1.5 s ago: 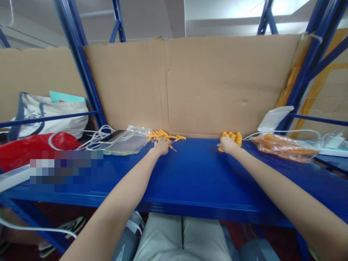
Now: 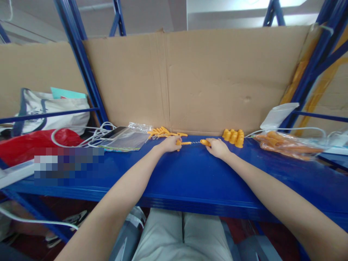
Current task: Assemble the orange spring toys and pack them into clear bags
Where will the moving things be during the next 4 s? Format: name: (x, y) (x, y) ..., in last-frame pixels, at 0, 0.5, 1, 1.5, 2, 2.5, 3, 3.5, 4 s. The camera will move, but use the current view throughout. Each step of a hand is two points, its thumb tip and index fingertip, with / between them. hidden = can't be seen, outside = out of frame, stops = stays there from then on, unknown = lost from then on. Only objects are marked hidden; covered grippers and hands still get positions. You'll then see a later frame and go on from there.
right hand: (207, 145)/(205, 141) (206, 145)/(203, 139) (202, 146)/(200, 142) (202, 145)/(203, 142) (204, 137)/(203, 147) (203, 141)/(203, 146) (203, 144)/(201, 140) (202, 135)/(204, 147) (202, 141)/(200, 144)

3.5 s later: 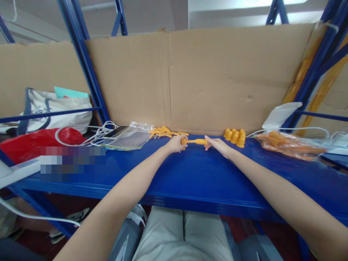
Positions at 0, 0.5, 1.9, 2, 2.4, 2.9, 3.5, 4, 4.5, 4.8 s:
orange T-handle with metal spiral: (190, 141) (190, 142) (190, 142) (191, 141) (204, 134) (211, 135) stops
orange plastic cap: (202, 142) (201, 143) (201, 143) (202, 141) (215, 135) (213, 140) stops
orange T-handle with metal spiral: (183, 134) (183, 134) (183, 134) (183, 134) (183, 134) (182, 135) (186, 142) (186, 145) stops
orange plastic cap: (241, 143) (241, 143) (241, 143) (241, 143) (241, 143) (241, 143) (241, 143) (233, 144) (226, 145) (222, 146)
left hand: (186, 146)/(187, 141) (186, 146)/(188, 141) (187, 146)/(188, 141) (186, 144)/(187, 135) (177, 142)/(179, 136) (180, 144)/(180, 145) (184, 142)/(191, 141) (185, 146)/(187, 145) (182, 144)/(179, 142) (178, 146)/(179, 145)
right hand: (203, 135)/(205, 146) (203, 140)/(201, 144) (202, 141)/(200, 142) (203, 140)/(202, 141) (211, 134)/(212, 132) (214, 142)/(207, 136) (213, 139)/(211, 132) (232, 139)/(234, 134) (227, 142)/(227, 134) (220, 144)/(220, 147)

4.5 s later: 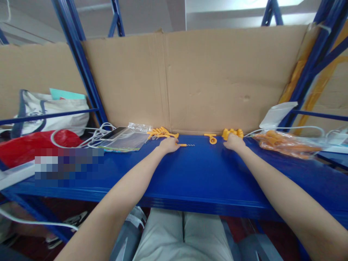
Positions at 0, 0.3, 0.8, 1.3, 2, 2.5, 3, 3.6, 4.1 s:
orange plastic cap: (225, 145) (221, 146) (208, 143) (207, 144) (202, 144) stops
left hand: (180, 145)/(178, 143) (177, 147)/(178, 146) (183, 146)/(183, 142) stops
right hand: (225, 142)/(226, 134) (218, 144)/(219, 147) (211, 144)/(208, 142) (211, 144)/(209, 143) (201, 147)/(196, 137) (202, 138)/(204, 146) (201, 140)/(204, 147) (201, 144)/(200, 141) (201, 142)/(201, 144)

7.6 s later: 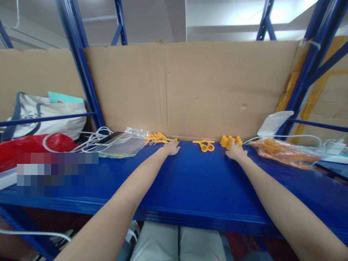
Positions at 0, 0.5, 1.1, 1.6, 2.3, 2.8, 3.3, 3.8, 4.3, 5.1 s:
orange T-handle with metal spiral: (172, 141) (179, 145) (176, 149) (179, 152) (184, 152) (187, 150) stops
orange plastic cap: hidden hidden (221, 150) (216, 148) (204, 149) (199, 150) stops
left hand: (179, 147)/(179, 143) (179, 148)/(178, 152) (176, 152)/(180, 147) (180, 151)/(173, 150) (178, 154)/(179, 153) (182, 151)/(183, 151) stops
right hand: (226, 150)/(230, 140) (227, 145)/(228, 140) (222, 144)/(223, 140) (213, 150)/(214, 148) (208, 149)/(201, 147) (199, 152)/(193, 149) (200, 155)/(196, 144) (200, 144)/(201, 155) (200, 150)/(198, 145) (200, 145)/(203, 153)

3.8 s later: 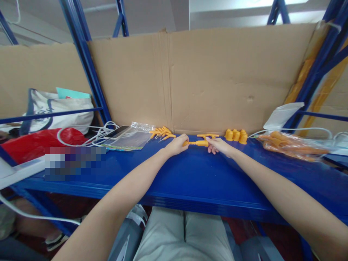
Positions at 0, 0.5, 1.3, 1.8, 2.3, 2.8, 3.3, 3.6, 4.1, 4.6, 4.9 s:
orange T-handle with metal spiral: (191, 144) (191, 142) (191, 143) (191, 144) (191, 143) (191, 143) (191, 143) (190, 143) (193, 135) (210, 130) (209, 134)
orange plastic cap: (203, 144) (202, 142) (203, 143) (202, 144) (203, 143) (203, 142) (202, 143) (201, 143) (205, 135) (218, 132) (215, 136)
left hand: (186, 145)/(188, 144) (186, 144)/(187, 143) (187, 145)/(188, 144) (187, 145)/(188, 144) (189, 146)/(188, 144) (189, 145)/(188, 144) (189, 145)/(187, 143) (189, 145)/(188, 143) (190, 140)/(191, 132) (170, 141)/(171, 137) (169, 141)/(170, 142)
right hand: (204, 137)/(206, 148) (205, 143)/(203, 138) (204, 138)/(207, 146) (204, 142)/(205, 145) (204, 137)/(207, 147) (205, 136)/(207, 148) (203, 142)/(201, 142) (203, 142)/(202, 143) (206, 136)/(206, 135) (217, 135)/(216, 129) (214, 139)/(213, 135)

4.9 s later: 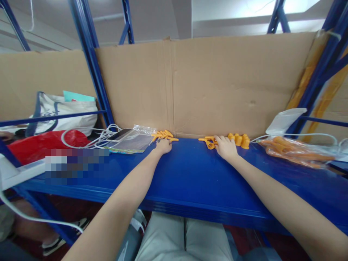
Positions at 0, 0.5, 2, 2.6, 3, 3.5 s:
orange T-handle with metal spiral: (172, 140) (182, 147) (186, 150) (187, 148) stops
orange plastic cap: (245, 144) (245, 144) hidden (215, 143) (208, 147) (209, 146)
left hand: (170, 144)/(172, 146) (184, 145)/(183, 148) (179, 149)/(181, 144) (179, 150)/(182, 148) stops

